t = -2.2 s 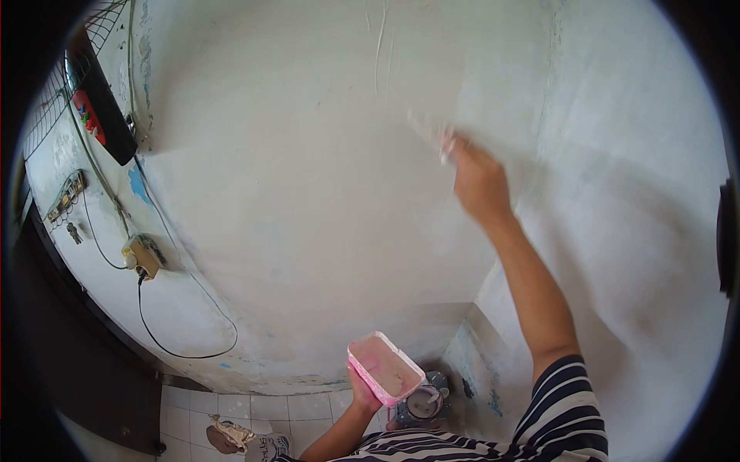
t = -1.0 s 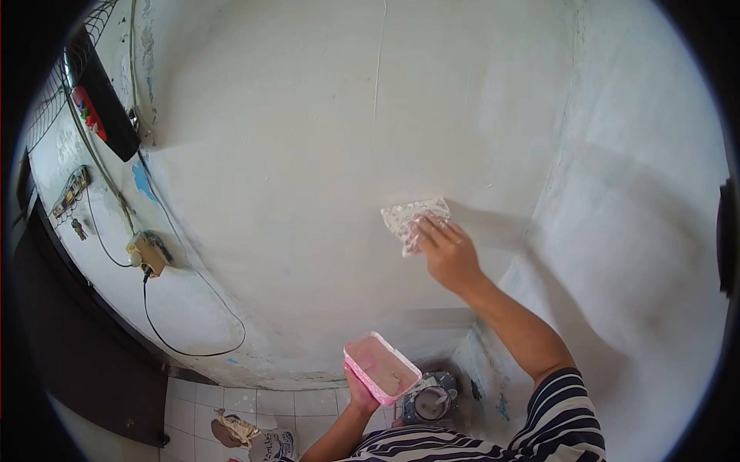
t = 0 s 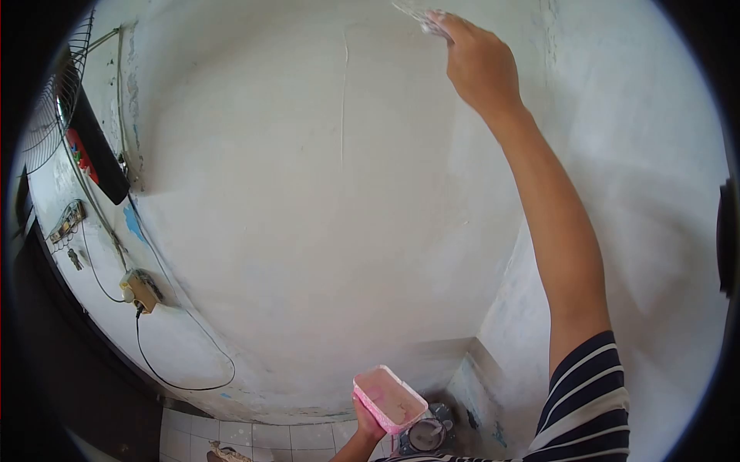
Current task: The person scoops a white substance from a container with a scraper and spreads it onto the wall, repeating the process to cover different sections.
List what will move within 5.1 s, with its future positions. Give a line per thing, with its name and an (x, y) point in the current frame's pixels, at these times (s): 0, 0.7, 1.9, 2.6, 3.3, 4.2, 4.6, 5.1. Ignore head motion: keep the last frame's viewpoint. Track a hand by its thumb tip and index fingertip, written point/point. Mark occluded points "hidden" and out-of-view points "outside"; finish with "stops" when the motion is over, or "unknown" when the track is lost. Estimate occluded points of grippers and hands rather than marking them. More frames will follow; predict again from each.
pink plastic container: (390, 400) (386, 398) (385, 397) (385, 398) (395, 397) (385, 398) (370, 398) (352, 398)
putty-covered red scraper: (423, 16) (419, 31) (424, 84) (448, 43) (442, 37) (387, 155) (368, 34) (391, 269)
right hand: (456, 42)/(435, 23) (453, 43)/(433, 30) (457, 95)/(439, 84) (468, 66)/(447, 53) (468, 59)/(451, 42) (398, 181)/(392, 165) (398, 52)/(378, 40) (399, 289)/(395, 280)

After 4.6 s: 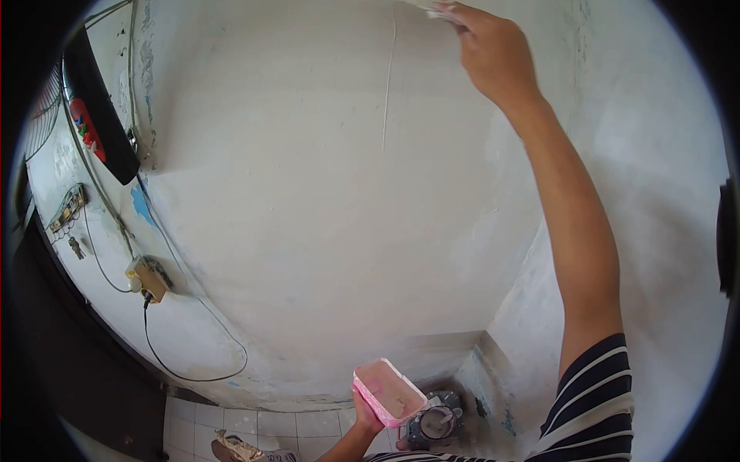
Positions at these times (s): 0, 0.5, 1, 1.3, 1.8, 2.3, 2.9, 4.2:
pink plastic container: (393, 394) (374, 394) (342, 371) (332, 371) (332, 376) (324, 384) (333, 387) (377, 393)
putty-covered red scraper: (434, 9) (430, 261) (349, 370) (328, 388) (333, 401) (365, 390) (376, 417) (527, 212)
right hand: (465, 33)/(443, 17) (438, 282)/(434, 273) (369, 386)/(359, 371) (342, 404)/(330, 389) (351, 422)/(341, 407) (380, 385)/(380, 373) (378, 406)/(370, 401) (543, 220)/(544, 200)

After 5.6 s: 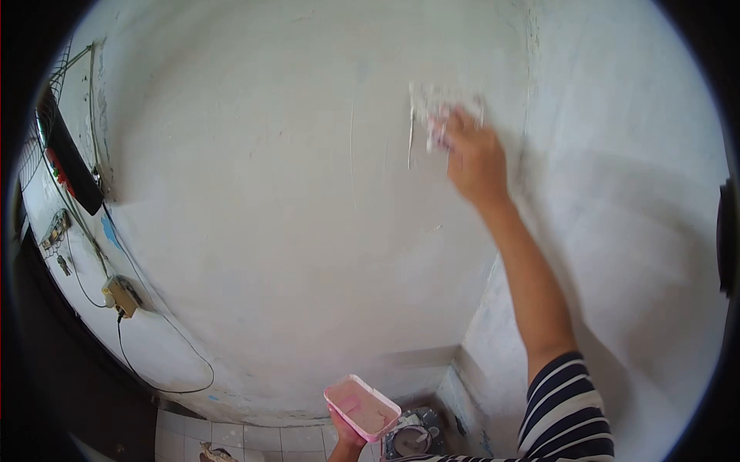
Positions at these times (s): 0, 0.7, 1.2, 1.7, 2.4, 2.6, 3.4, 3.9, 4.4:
pink plastic container: (362, 408) (367, 411) (372, 410) (371, 410) (370, 408) (370, 408) (361, 410) (338, 411) (313, 403)
putty-covered red scraper: (444, 111) (456, 25) (443, 244) (428, 164) (422, 143) (417, 241) (382, 236) (292, 177) (332, 375)
right hand: (449, 140)/(432, 122) (474, 44)/(459, 23) (451, 265)/(436, 250) (429, 197)/(415, 179) (421, 175)/(411, 156) (428, 266)/(409, 252) (412, 254)/(389, 242) (297, 214)/(283, 199) (344, 375)/(341, 367)

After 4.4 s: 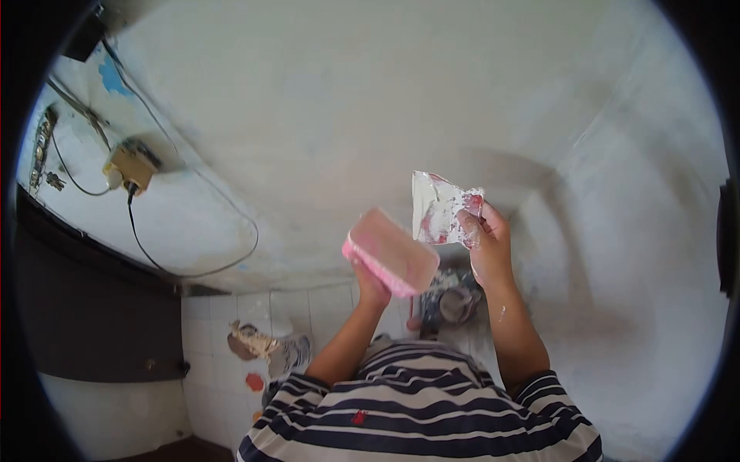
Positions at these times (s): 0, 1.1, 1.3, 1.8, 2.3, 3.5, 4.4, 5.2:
pink plastic container: (391, 253) (363, 267) (359, 271) (362, 272) (370, 281) (438, 272) hidden (452, 267)
putty-covered red scraper: (445, 210) (419, 271) (417, 281) (411, 308) (412, 303) hidden hidden hidden
left hand: (348, 254)/(368, 231) (333, 268)/(345, 254) (325, 280)/(342, 253) (343, 301)/(336, 257) (363, 298)/(345, 249) (398, 263)/(424, 242) unknown
right hand: (462, 210)/(456, 200) (432, 285)/(429, 274) (437, 267)/(441, 252) (413, 293)/(407, 289) (414, 284)/(406, 281) unknown

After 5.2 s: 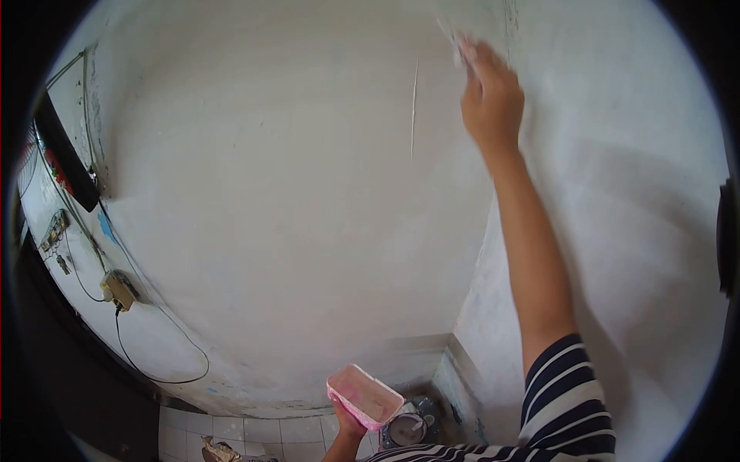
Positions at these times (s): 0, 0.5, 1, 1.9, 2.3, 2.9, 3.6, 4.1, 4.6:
pink plastic container: (364, 396) (366, 395) (367, 396) (368, 395) (367, 396) (354, 394) (338, 385) (341, 389) (340, 380)
putty-covered red scraper: (456, 44) (418, 245) outside (440, 90) (424, 252) (389, 263) (398, 172) (419, 72) (403, 295)
left hand: (328, 394)/(352, 378) (329, 392)/(356, 377) (330, 394)/(356, 376) (332, 395)/(355, 377) (332, 394)/(352, 377) (317, 391)/(341, 375) (307, 371)/(335, 363) (308, 374)/(338, 367) (304, 371)/(329, 362)
right hand: (474, 69)/(457, 40) (419, 266)/(408, 251) (443, 13)/outside (448, 116)/(434, 97) (428, 272)/(419, 257) (392, 287)/(383, 276) (404, 197)/(396, 175) (435, 95)/(427, 72) (413, 304)/(414, 293)

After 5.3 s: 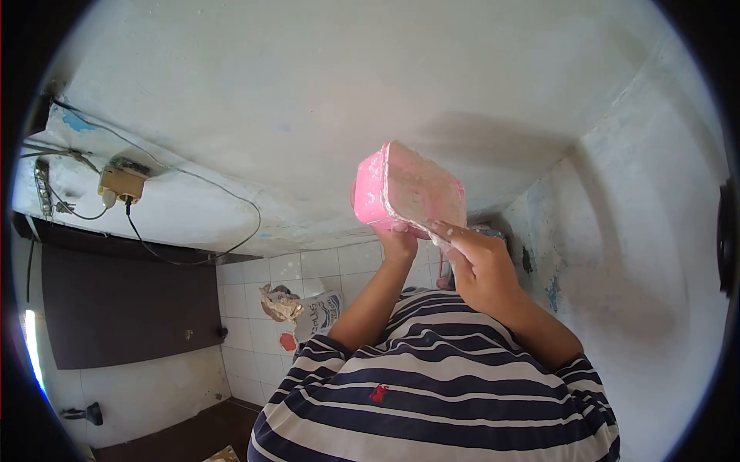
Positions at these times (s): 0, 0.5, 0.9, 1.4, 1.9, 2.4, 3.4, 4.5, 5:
pink plastic container: (407, 191) (412, 200) (416, 209) (428, 218) (451, 226) (448, 235) (475, 234) (469, 234) (468, 234)
putty-covered red scraper: (425, 229) (438, 185) (432, 230) (444, 229) (472, 226) (478, 229) (532, 181) hidden hidden
left hand: (395, 221)/(379, 189) (391, 231)/(396, 183) (376, 246)/(392, 194) (389, 232)/(407, 192) (423, 207)/(439, 197) (433, 210)/(438, 206) (434, 209)/(476, 195) (433, 211)/(470, 206) (434, 207)/(474, 209)
right hand: (450, 250)/(435, 228) (464, 200)/(448, 183) (454, 235)/(441, 226) (463, 228)/(456, 215) (477, 218)/(467, 211) (489, 215)/(479, 210) (553, 190)/(545, 173) unknown

